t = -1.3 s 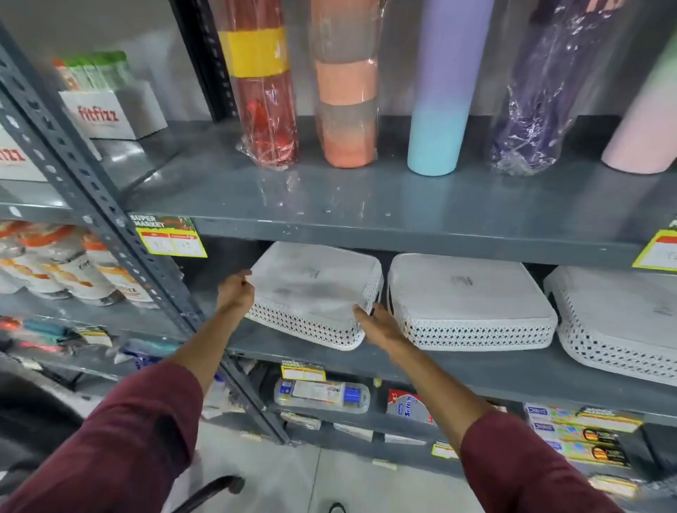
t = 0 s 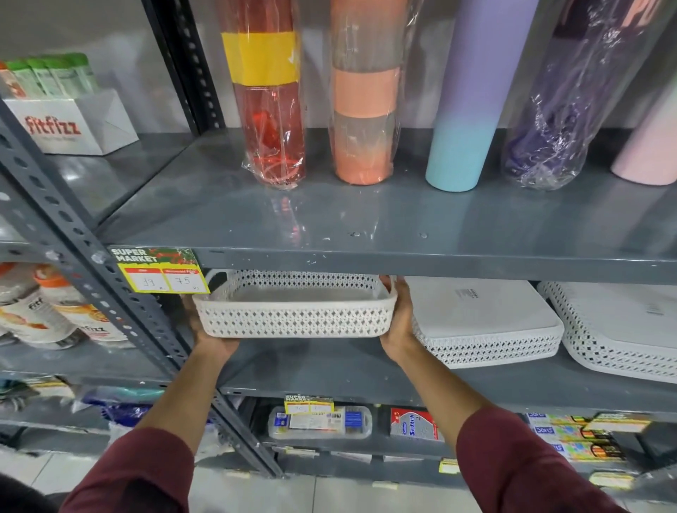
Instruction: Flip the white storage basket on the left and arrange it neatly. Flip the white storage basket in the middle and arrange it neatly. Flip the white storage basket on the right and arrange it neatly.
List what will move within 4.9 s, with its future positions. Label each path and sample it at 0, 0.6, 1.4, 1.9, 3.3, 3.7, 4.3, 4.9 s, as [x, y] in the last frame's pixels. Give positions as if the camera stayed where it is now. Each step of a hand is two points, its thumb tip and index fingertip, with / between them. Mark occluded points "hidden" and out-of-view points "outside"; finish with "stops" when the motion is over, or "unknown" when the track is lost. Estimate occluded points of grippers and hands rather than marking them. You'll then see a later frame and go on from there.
white perforated storage basket: [297, 305] [306, 317] [289, 315] stops
left hand: [200, 286]/[233, 284] [229, 303]/[247, 303] [353, 282]/[354, 285] [439, 319]/[415, 320] [406, 292]/[429, 295] [401, 320]/[400, 320] [443, 303]/[429, 294] [621, 317]/[596, 311]
right hand: [392, 281]/[371, 281] [381, 314]/[384, 294] [490, 283]/[490, 283] [522, 317]/[538, 312] [573, 295]/[546, 297] [552, 318]/[542, 313] [583, 303]/[591, 281] outside

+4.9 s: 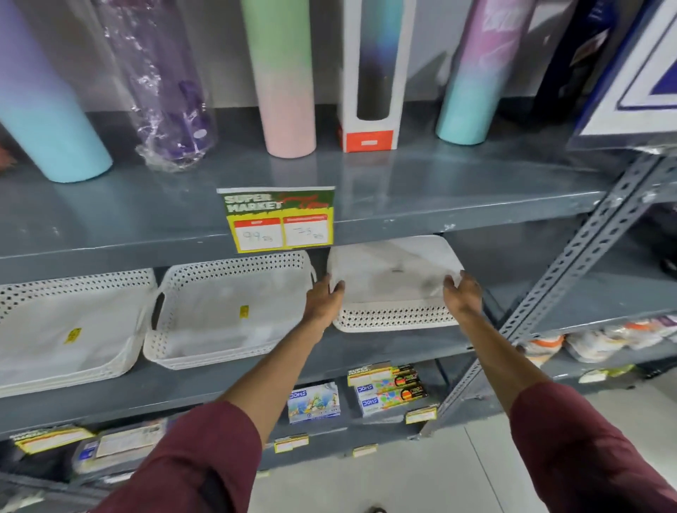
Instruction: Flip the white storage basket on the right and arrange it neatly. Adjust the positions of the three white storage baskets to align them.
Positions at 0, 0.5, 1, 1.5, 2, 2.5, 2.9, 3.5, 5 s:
white perforated storage basket: [235, 309] [235, 309] [235, 309] [235, 309] [235, 309] [246, 308] [246, 310] [248, 308] [247, 318]
white perforated storage basket: [396, 282] [397, 284] [412, 257] [403, 283] [399, 284] [404, 284] [386, 289] stops
left hand: [342, 281]/[335, 278] [351, 302]/[346, 293] [325, 256]/[347, 267] [338, 289]/[339, 283] [324, 282]/[316, 261] [183, 299]/[167, 289] [159, 309]/[142, 313] [156, 295]/[157, 297] [155, 312]/[154, 313]
right hand: [447, 276]/[461, 276] [449, 290]/[460, 286] [500, 256]/[475, 256] [488, 257]/[468, 266] [451, 262]/[461, 244] [329, 273]/[342, 262] [313, 278]/[325, 276] [315, 271]/[320, 272] [315, 281]/[320, 274]

